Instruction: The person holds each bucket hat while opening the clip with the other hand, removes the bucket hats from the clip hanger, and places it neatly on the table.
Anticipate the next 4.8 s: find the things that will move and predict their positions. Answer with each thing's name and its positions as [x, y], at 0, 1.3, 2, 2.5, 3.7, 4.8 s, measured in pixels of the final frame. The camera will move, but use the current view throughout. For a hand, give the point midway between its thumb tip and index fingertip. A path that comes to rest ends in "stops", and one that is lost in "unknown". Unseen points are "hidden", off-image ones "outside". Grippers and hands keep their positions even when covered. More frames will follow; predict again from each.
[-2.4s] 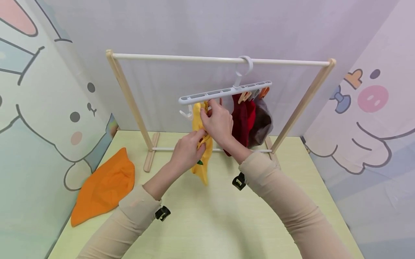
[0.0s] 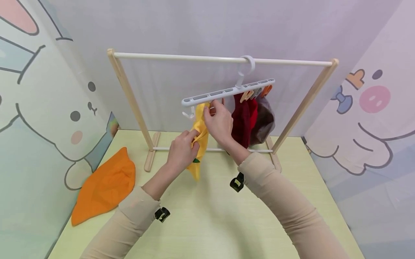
yellow bucket hat: [200, 142] [204, 147] [195, 152] [194, 152] [179, 156] [156, 167]
left hand: [197, 140] [205, 139] [195, 137] [190, 136] [175, 137] [150, 147]

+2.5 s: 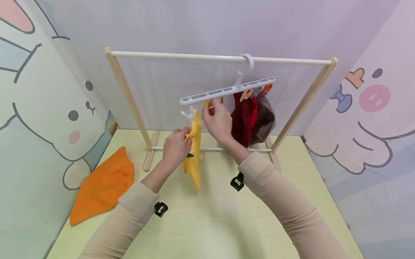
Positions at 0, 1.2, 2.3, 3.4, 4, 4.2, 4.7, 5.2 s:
yellow bucket hat: [193, 152] [177, 156] [155, 167] [139, 177] [148, 182] [147, 187] [151, 180] [152, 177]
left hand: [189, 136] [173, 137] [148, 147] [135, 155] [148, 158] [152, 160] [163, 163] [171, 168]

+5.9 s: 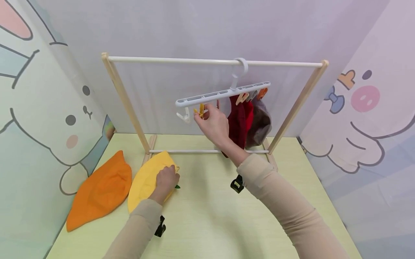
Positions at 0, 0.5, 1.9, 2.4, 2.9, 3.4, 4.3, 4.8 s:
left hand: [173, 176] [177, 180] [176, 183] [176, 184] [176, 185] [180, 181] [193, 164] [202, 152]
right hand: [197, 112] [196, 111] [192, 106] [192, 104] [193, 104] [195, 106] [218, 111] [232, 114]

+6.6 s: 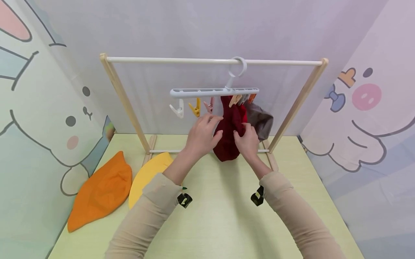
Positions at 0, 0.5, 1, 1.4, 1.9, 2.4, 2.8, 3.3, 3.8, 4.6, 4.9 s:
maroon bucket hat: [228, 132] [230, 137] [230, 143] [228, 147] stops
pale blue clip hanger: [218, 92] [218, 92] [218, 92] [216, 91] [216, 90] [216, 91] [217, 91] [217, 89] [217, 87] [214, 88] [210, 86]
left hand: [222, 125] [227, 123] [231, 120] [234, 118] [235, 113] [236, 110] [238, 109] [238, 110] [239, 109] [235, 108] [232, 108]
right hand: [239, 127] [241, 127] [242, 132] [240, 135] [240, 137] [239, 140] [238, 141] [236, 143] [235, 145] stops

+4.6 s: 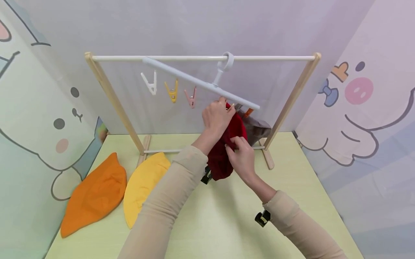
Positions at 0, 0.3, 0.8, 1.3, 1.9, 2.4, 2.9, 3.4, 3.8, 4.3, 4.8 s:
maroon bucket hat: [220, 150] [219, 150] [215, 153] [215, 157] [214, 164] [211, 173] [209, 178] [208, 181] [208, 183] stops
pale blue clip hanger: [206, 86] [202, 84] [196, 84] stops
left hand: [229, 106] [225, 106] [215, 106] [214, 106] [213, 105] [215, 106] stops
right hand: [228, 145] [228, 145] [226, 144] [225, 144] [225, 149] [221, 154] [219, 158] [219, 162] stops

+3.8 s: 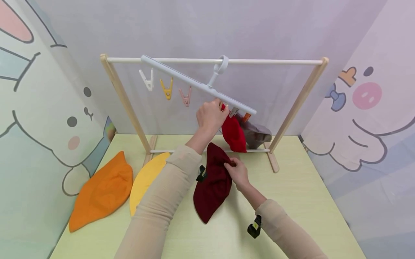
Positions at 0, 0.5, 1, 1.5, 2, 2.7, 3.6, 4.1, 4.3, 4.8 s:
maroon bucket hat: [213, 183] [212, 185] [211, 185] [209, 186] [208, 188] stops
right hand: [225, 164] [226, 165] [225, 165] [225, 168] [223, 170] [224, 176] [225, 172] [226, 171] [227, 167] [235, 160]

